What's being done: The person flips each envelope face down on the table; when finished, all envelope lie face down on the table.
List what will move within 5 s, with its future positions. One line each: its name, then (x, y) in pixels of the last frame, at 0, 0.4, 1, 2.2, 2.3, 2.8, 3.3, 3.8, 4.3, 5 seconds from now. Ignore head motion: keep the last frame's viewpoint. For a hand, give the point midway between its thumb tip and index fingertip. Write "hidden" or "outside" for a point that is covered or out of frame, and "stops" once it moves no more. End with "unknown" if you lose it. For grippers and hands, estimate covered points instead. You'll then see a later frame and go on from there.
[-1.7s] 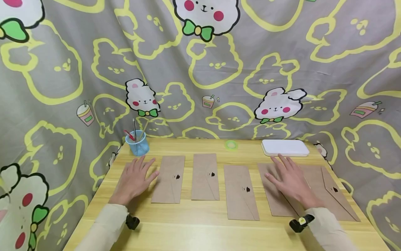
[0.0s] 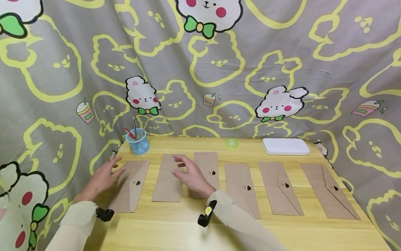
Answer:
brown paper envelope: (130, 186) (130, 186) (130, 186) (128, 186) (128, 187) (127, 186) (126, 184) (125, 183) (129, 183) (140, 175)
left hand: (122, 163) (117, 168) (115, 177) (114, 181) (114, 181) (113, 180) (112, 179) (112, 178) (117, 180) (119, 184)
right hand: (172, 164) (156, 168) (141, 178) (142, 177) (141, 177) (141, 178) (140, 179) (139, 180) (142, 178) (152, 170)

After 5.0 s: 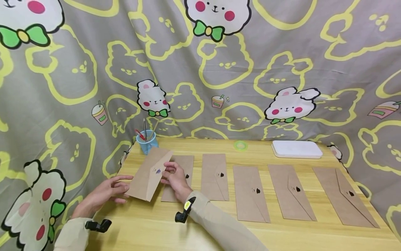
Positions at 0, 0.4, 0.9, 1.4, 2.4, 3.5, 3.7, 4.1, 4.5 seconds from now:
left hand: (129, 183) (129, 184) (128, 184) (124, 181) (123, 179) (118, 174) stops
right hand: (162, 170) (172, 160) (177, 160) (180, 159) (182, 155) (179, 158) (178, 159) (176, 162) (175, 165)

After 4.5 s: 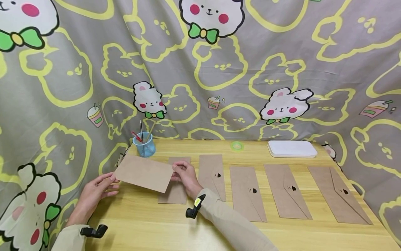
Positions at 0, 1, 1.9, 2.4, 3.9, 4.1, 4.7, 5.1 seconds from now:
brown paper envelope: (143, 174) (137, 180) (135, 183) (134, 184) (134, 190) stops
left hand: (113, 176) (110, 175) (112, 174) (117, 172) (121, 176) (125, 175) (145, 173) (153, 174)
right hand: (172, 166) (161, 183) (155, 191) (148, 198) (155, 188) (162, 181) (181, 170) (183, 170)

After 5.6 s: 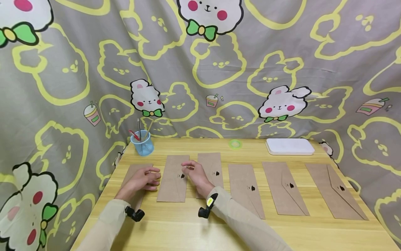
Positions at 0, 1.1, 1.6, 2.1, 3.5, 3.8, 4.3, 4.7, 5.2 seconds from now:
brown paper envelope: (174, 178) (173, 177) (172, 177) (174, 177) (178, 177) (179, 178) (179, 175) (181, 172) (181, 170)
left hand: (158, 175) (161, 176) (161, 177) (162, 176) (159, 186) (158, 185) (154, 181) (154, 176) (152, 173)
right hand: (181, 169) (182, 169) (182, 170) (184, 169) (196, 158) (199, 158) (203, 160) (208, 159) (209, 158)

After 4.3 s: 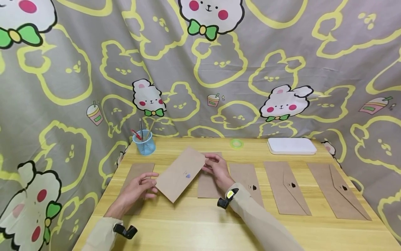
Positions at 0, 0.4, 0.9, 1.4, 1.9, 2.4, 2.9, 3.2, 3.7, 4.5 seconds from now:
brown paper envelope: (180, 174) (182, 171) (182, 169) (182, 166) (181, 162) (178, 167) (176, 171) (174, 174) (173, 177) (171, 178)
left hand: (156, 180) (155, 175) (154, 172) (151, 168) (149, 166) (147, 167) (146, 167) (146, 164) (153, 157) (160, 156)
right hand: (205, 160) (209, 159) (210, 157) (211, 154) (210, 156) (207, 164) (203, 172) (198, 179) (191, 189) (184, 194)

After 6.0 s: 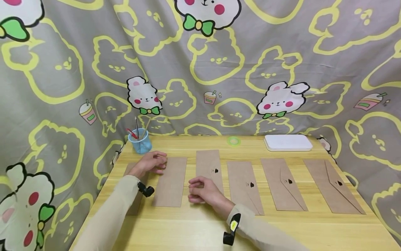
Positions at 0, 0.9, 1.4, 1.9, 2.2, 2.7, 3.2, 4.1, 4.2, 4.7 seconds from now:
left hand: (165, 159) (188, 164) (193, 166) (193, 166) (194, 167) (195, 168) (196, 171) (194, 182) stops
right hand: (189, 189) (216, 164) (217, 164) (218, 164) (217, 166) (219, 166) (221, 165) (228, 155) (230, 155) (233, 155)

